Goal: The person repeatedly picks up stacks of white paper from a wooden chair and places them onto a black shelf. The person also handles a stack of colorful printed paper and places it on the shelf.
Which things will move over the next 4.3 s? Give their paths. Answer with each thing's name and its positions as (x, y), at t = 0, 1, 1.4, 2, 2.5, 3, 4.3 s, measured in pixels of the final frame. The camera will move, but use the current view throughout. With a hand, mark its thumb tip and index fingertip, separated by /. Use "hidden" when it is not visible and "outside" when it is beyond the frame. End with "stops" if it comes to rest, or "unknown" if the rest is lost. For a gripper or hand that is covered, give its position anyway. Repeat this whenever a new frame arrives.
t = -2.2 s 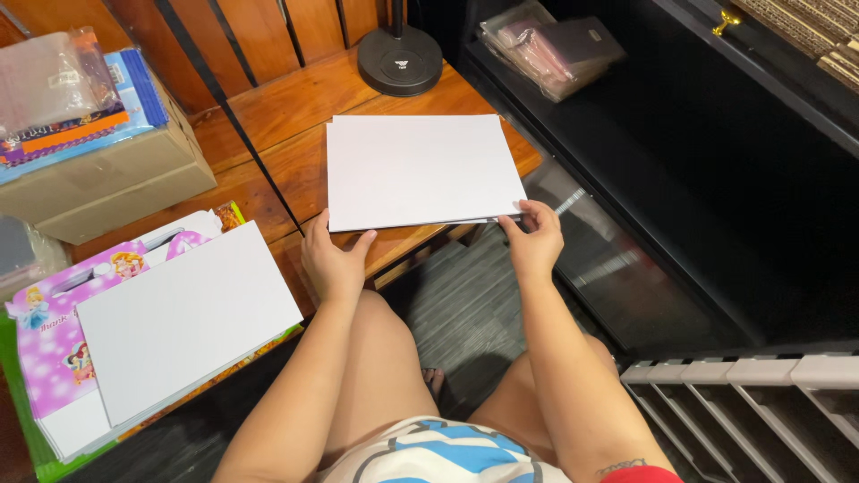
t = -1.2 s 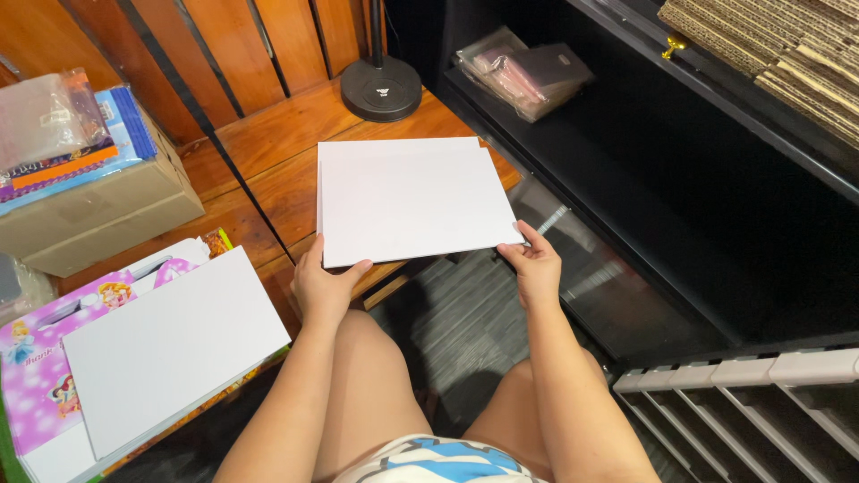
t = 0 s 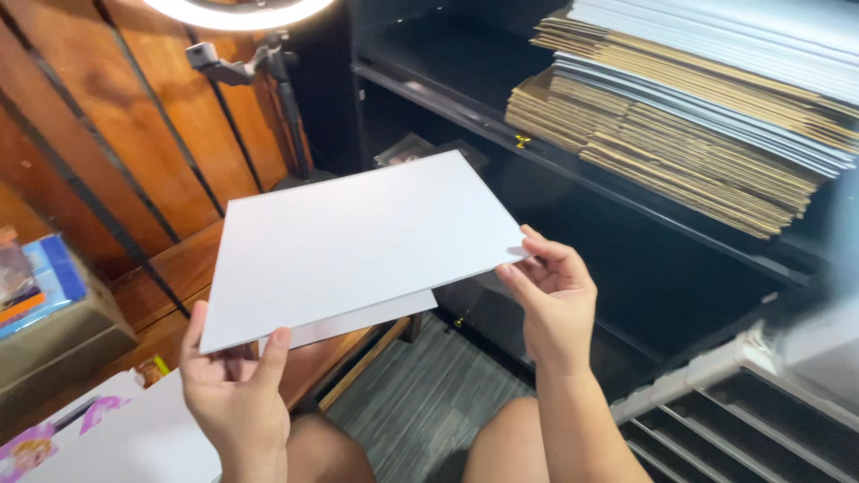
large white sheet: (360, 246) outside outside outside outside outside (737, 25)
left hand: (280, 334)/(198, 308) (604, 31)/outside outside outside outside outside (294, 334)/(278, 326)
right hand: (504, 270)/(526, 245) outside outside outside (847, 60)/outside (847, 67)/outside (466, 278)/(466, 272)

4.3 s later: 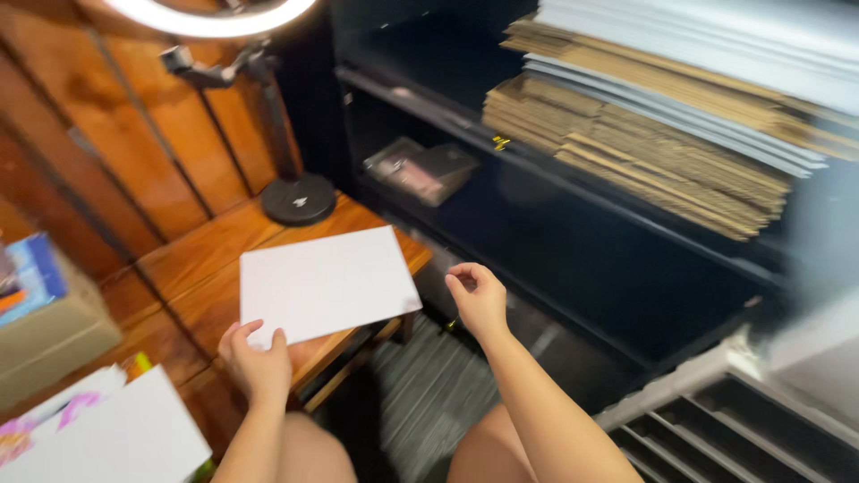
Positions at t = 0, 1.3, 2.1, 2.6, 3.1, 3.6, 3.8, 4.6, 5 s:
large white sheet: (327, 283) (290, 291) (319, 295) (332, 287) (337, 289) (338, 291) (338, 290) (323, 274) (350, 189)
left hand: (277, 333)/(261, 324) (291, 358)/(236, 348) (303, 355)/(261, 349) (296, 347)/(255, 328) (297, 344)/(261, 326) (300, 344)/(261, 329) (300, 345)/(260, 330) (264, 349)/(219, 333) (273, 293)/(196, 247)
right hand: (451, 279)/(450, 274) (411, 319)/(419, 306) (438, 315)/(447, 303) (438, 318)/(450, 302) (437, 314)/(451, 300) (435, 320)/(456, 303) (433, 320)/(454, 306) (451, 299)/(469, 287) (531, 244)/(563, 240)

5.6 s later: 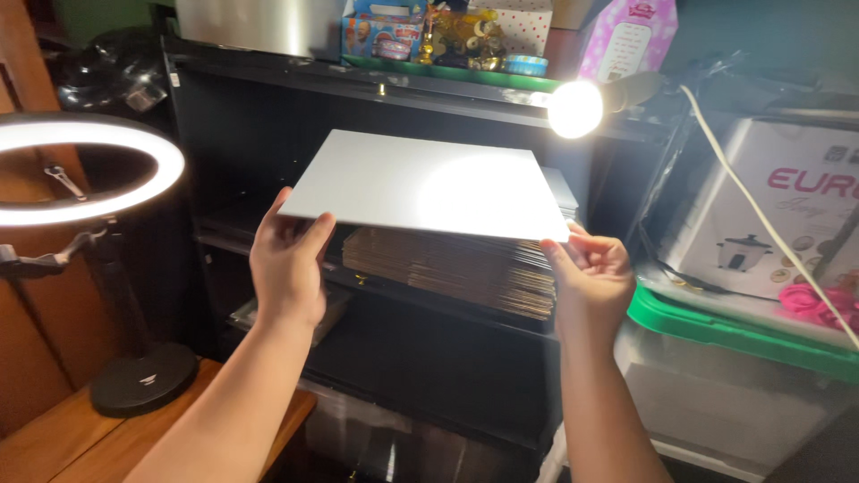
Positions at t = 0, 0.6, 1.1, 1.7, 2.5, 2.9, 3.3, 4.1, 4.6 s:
large white sheet: (427, 182) (475, 170) (467, 166) (471, 165) (471, 169) (471, 169) (471, 169) (466, 167) (421, 160)
stack of flat cardboard and white sheets: (454, 264) (454, 264) (454, 264) (454, 264) (454, 264) (454, 264) (456, 235) (440, 229) (398, 220)
left hand: (332, 219)/(287, 192) (396, 162)/(373, 154) (394, 164)/(369, 158) (394, 164)/(370, 159) (372, 184)/(349, 180) (363, 258)/(336, 244) (362, 258)/(337, 243) (356, 262)/(332, 239) (320, 255)/(301, 235)
right hand: (542, 238)/(573, 241) (565, 200)/(587, 198) (555, 195)/(570, 192) (559, 200)/(569, 197) (567, 231)/(597, 216) (528, 310)/(556, 287) (533, 312)/(559, 293) (526, 313)/(521, 279) (485, 303)/(496, 275)

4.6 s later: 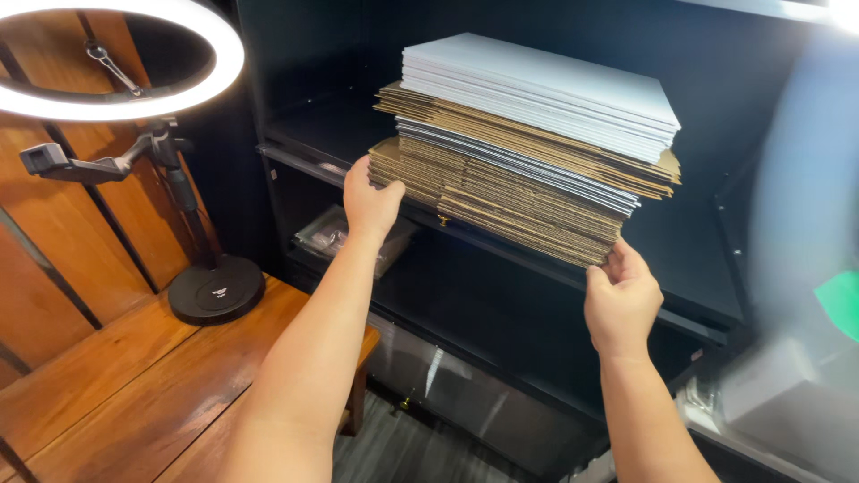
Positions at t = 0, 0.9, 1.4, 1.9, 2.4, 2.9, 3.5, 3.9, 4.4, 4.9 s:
large white sheet: (540, 74) (455, 56) (413, 47) hidden hidden hidden hidden hidden hidden hidden
stack of flat cardboard and white sheets: (517, 158) (392, 117) (394, 107) (431, 184) stops
left hand: (399, 188)/(378, 161) (295, 141)/(259, 108) (304, 145)/(265, 119) (359, 242)/(325, 220) (357, 416)/(355, 391) outside outside outside outside outside
right hand: (597, 271)/(616, 238) (443, 204)/(469, 175) (442, 189)/(449, 192) (462, 310)/(462, 296) (440, 431)/(436, 418) outside outside outside outside outside

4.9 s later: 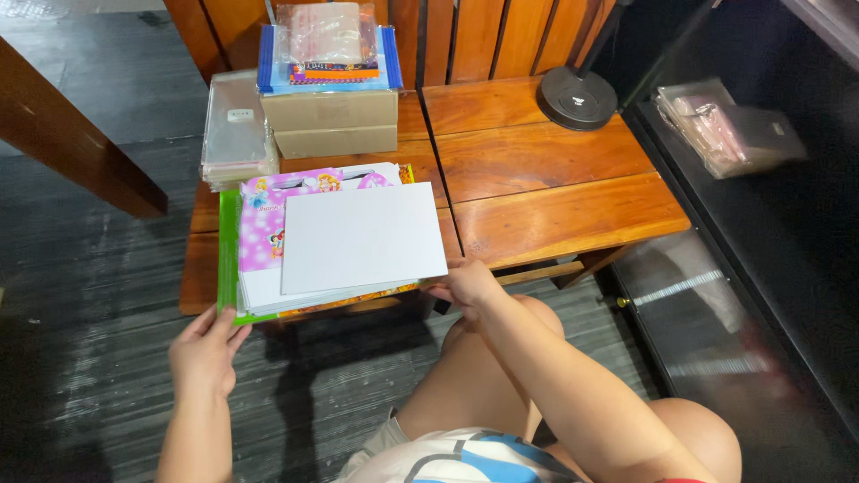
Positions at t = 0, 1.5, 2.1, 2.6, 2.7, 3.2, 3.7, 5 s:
small white sheet: (364, 237) (607, 203) (613, 207) (619, 206) (622, 205) (618, 210) (621, 218) (622, 220)
stack of pink princess-print paper with green packet: (322, 241) (587, 189) (608, 184) stops
left hand: (231, 306)/(221, 302) (499, 216)/(483, 212) (492, 205)/(484, 193) (578, 166)/(574, 151) (580, 178)/(574, 161) (568, 218)/(558, 204) (552, 229)/(548, 210) (558, 225)/(550, 207)
right hand: (421, 273)/(427, 266) (652, 259)/(652, 258) (695, 266)/(698, 261) (690, 276)/(692, 276) (711, 280)/(712, 277) (680, 263)/(698, 256) (677, 283)/(696, 274) (679, 279)/(692, 274)

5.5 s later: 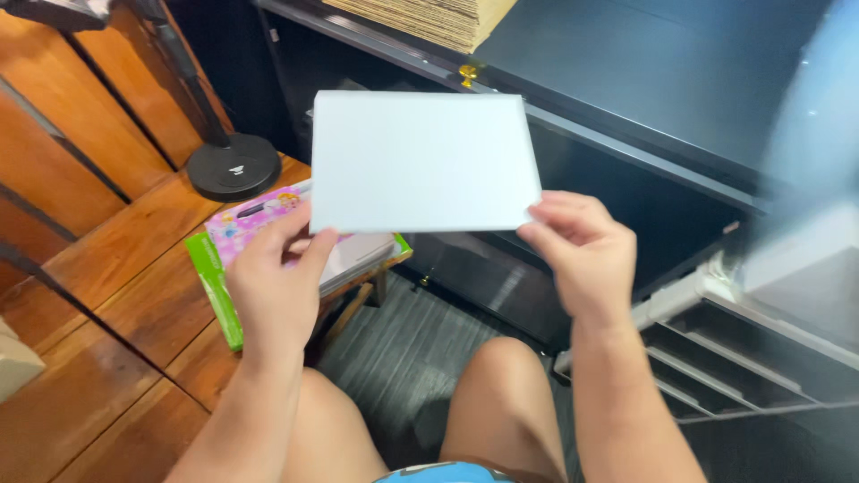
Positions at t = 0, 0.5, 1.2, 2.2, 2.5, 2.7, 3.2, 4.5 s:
small white sheet: (423, 162) (616, 71) (631, 81) (626, 87) stops
left hand: (330, 232)/(305, 205) (539, 73)/(524, 51) (546, 82)/(535, 69) (534, 90)/(510, 52) (417, 196)/(413, 190) (317, 245)/(311, 236) (237, 304)/(217, 289) (247, 301)/(234, 288)
right hand: (517, 227)/(537, 208) (696, 139)/(712, 135) (697, 140)/(699, 135) (718, 129)/(742, 108) (593, 145)/(595, 140) (482, 194)/(481, 187) (389, 231)/(391, 223) (386, 231)/(389, 222)

